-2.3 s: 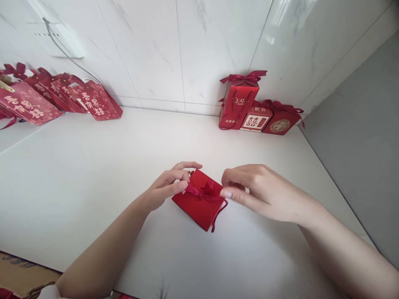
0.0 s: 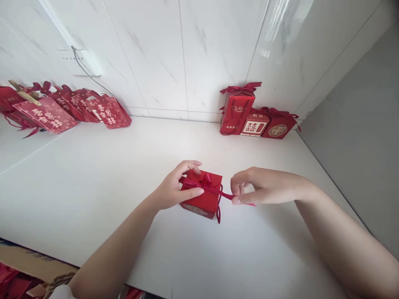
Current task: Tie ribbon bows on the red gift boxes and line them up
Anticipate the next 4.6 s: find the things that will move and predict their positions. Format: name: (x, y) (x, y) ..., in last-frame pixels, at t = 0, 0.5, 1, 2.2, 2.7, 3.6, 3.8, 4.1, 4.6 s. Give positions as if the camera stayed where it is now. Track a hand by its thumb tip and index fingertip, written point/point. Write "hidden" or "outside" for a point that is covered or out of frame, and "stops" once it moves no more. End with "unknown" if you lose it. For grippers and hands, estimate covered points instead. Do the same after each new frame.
left hand: (202, 190)/(199, 178) (196, 189)/(187, 187) (194, 177)/(188, 189) (194, 185)/(181, 193) (191, 185)/(185, 187) (193, 188)/(189, 199) (193, 182)/(189, 195) (193, 181)/(189, 193) (186, 169)/(194, 172)
right hand: (234, 199)/(242, 200) (211, 183)/(216, 185) (211, 182)/(216, 193) (213, 183)/(220, 194) (216, 173)/(215, 185) (216, 179)/(219, 191) (216, 184)/(224, 193) (217, 184)/(224, 193) (218, 178)/(220, 188)

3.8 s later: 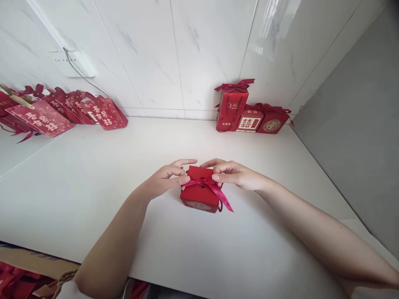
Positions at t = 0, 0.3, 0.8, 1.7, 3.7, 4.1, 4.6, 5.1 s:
red gift box with gold emblem and pink bow: (201, 189) (201, 189) (203, 187) (205, 190) (206, 158) (206, 167) (209, 169) (211, 171)
left hand: (191, 178)/(188, 190) (191, 176)/(188, 188) (184, 166)/(192, 168) (180, 188)/(175, 194) (210, 171)/(203, 153) (194, 181)/(205, 160) (211, 156)/(208, 156) (208, 159)/(208, 159)
right hand: (213, 178)/(221, 186) (213, 178)/(221, 186) (214, 172)/(217, 182) (215, 173)/(220, 184) (211, 170)/(210, 143) (233, 153)/(219, 139) (220, 153)/(221, 161) (221, 154)/(222, 163)

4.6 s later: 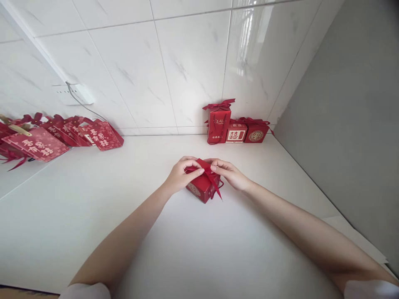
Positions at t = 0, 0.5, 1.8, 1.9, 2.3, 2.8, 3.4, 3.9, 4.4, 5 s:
red gift box with gold emblem and pink bow: (203, 182) (205, 183) (202, 184) (199, 180) (199, 169) (202, 169) (198, 163) (207, 155) (198, 155) (198, 155)
left hand: (203, 169)/(201, 170) (201, 172)/(202, 173) (191, 197)/(201, 167) (193, 197)/(203, 173) (198, 180)/(190, 157) (199, 180)/(190, 152) (186, 159)/(190, 161) (185, 164)/(189, 154) (190, 164)/(194, 156) (189, 162)/(196, 156)
right hand: (211, 166)/(213, 174) (212, 167)/(214, 175) (220, 186)/(205, 166) (216, 180)/(206, 166) (212, 179)/(214, 151) (211, 178)/(211, 153) (211, 167)/(205, 157) (218, 158)/(210, 158) (208, 175)/(210, 154) (210, 175)/(209, 156)

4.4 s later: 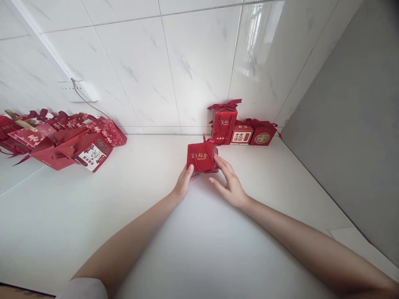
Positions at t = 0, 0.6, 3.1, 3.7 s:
red gift box with gold emblem and pink bow: (202, 157) (203, 157) (194, 166) (180, 192)
left hand: (193, 165)/(197, 157) (192, 163)/(200, 158) (180, 162)/(192, 160) (177, 151)/(182, 138)
right hand: (212, 178)/(215, 156) (215, 177)/(214, 158) (215, 186)/(208, 186) (228, 161)/(227, 161)

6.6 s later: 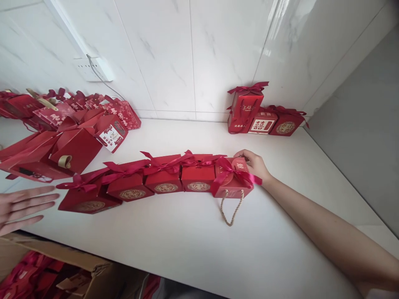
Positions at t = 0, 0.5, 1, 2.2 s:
red gift box with gold emblem and pink bow: (198, 175) (198, 175) (198, 175) (264, 132)
red gift box with gold rope handle: (233, 179) (233, 179) (236, 181) (288, 131)
red gift box with gold emblem: (89, 194) (89, 194) hidden (195, 125)
red gift box with gold emblem: (129, 183) (129, 183) (129, 183) (213, 129)
red gift box with gold emblem: (165, 177) (165, 177) (165, 177) (238, 130)
right hand: (237, 161)/(236, 159) (245, 151)/(240, 151) (239, 201)/(222, 170) (285, 139)/(290, 121)

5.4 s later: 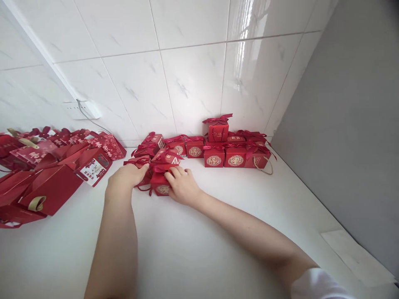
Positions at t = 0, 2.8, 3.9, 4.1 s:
red gift box with ribbon bow: (163, 177) (169, 159) stops
red gift box with gold lettering: hidden (159, 224) (220, 172) (220, 172)
right hand: (170, 188)/(167, 176) (155, 264)/(139, 221) (226, 179)/(220, 160) (225, 179)/(218, 164)

